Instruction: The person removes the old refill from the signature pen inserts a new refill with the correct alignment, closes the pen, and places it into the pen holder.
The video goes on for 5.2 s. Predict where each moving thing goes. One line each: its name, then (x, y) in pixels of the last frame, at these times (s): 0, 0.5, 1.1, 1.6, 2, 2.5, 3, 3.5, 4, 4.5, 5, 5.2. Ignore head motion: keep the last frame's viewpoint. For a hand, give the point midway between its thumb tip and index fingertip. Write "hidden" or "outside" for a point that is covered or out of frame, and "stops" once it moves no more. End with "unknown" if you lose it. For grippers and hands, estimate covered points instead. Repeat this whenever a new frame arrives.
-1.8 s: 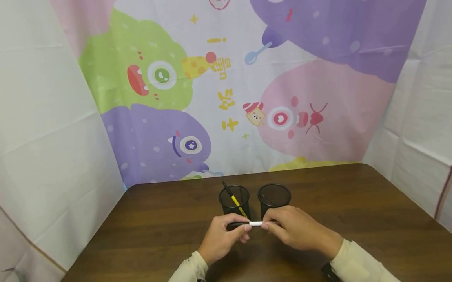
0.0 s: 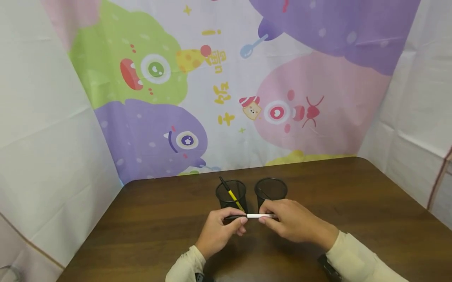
white pen barrel: (262, 215) (263, 214) (264, 212) (265, 211) (267, 210) (268, 209) (270, 209) (271, 209) (272, 210) (272, 212) (273, 218) (273, 221)
left hand: (244, 214) (242, 212) (239, 211) stops
right hand: (257, 215) (257, 215) (258, 212) (259, 211) (261, 210) (263, 209) (265, 209) (266, 210) (267, 211) (269, 212) (270, 217) (270, 221)

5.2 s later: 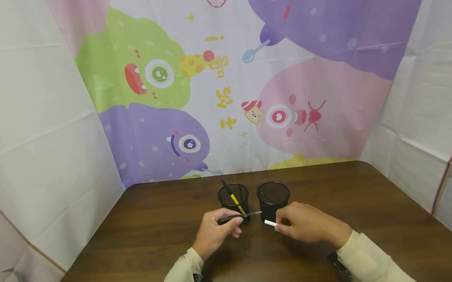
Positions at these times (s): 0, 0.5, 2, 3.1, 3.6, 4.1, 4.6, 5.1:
white pen barrel: (276, 225) (277, 228) (281, 241) stops
thin pen refill with clear end: (246, 215) (246, 215) (247, 216) (248, 218) (249, 218) (250, 222) stops
right hand: (272, 224) (274, 228) (278, 239) (272, 232) (268, 226) (263, 224) (259, 224) (259, 225)

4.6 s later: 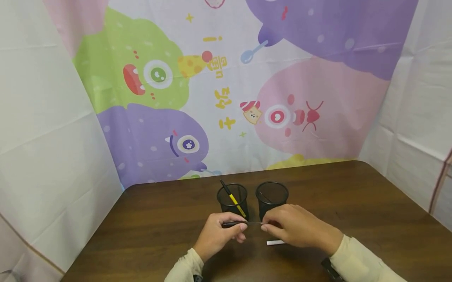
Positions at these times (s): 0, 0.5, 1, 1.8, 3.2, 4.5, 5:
black pen front section: (233, 223) (233, 224) (234, 225) (231, 225) (231, 225) (225, 222) (224, 222)

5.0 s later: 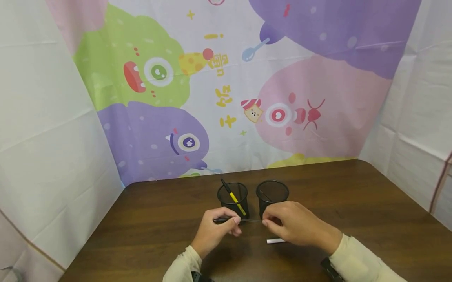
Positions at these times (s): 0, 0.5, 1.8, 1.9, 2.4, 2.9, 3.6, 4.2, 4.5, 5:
thin pen refill with clear end: (250, 221) (249, 219) (252, 219) (252, 219) (252, 227) (248, 231) (245, 236) (247, 235) (245, 238) (245, 248)
left hand: (237, 215) (235, 214) (232, 209) (232, 209) stops
right hand: (261, 220) (261, 219) (263, 220) (263, 219) (261, 225) (256, 229) (251, 231) (251, 229) (250, 233) (251, 242)

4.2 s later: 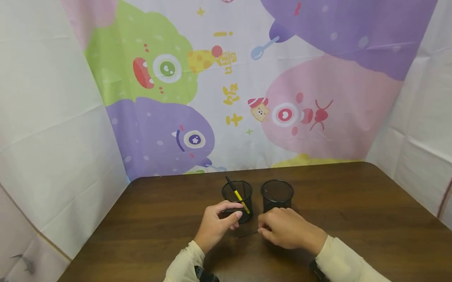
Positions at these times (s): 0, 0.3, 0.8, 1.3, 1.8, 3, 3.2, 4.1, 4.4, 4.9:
thin pen refill with clear end: (251, 233) (249, 236) (249, 246) stops
right hand: (256, 228) (254, 231) (255, 240) (254, 241) (251, 234) (262, 198) (264, 192) (264, 187) (265, 188) (269, 187)

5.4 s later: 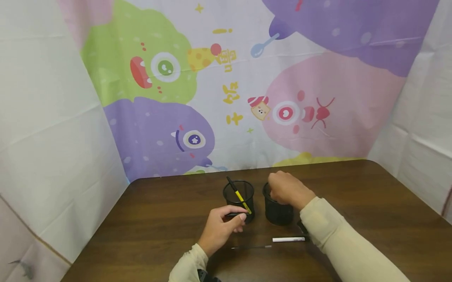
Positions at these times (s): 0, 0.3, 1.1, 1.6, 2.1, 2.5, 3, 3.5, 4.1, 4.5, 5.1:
thin dark pen refill: hidden hidden hidden hidden hidden hidden (268, 187) (271, 185) (272, 180) (276, 174) (276, 177)
right hand: (271, 190) (271, 192) (271, 195) (269, 195) (269, 194) (270, 191) (265, 187) (267, 184) (270, 179) stops

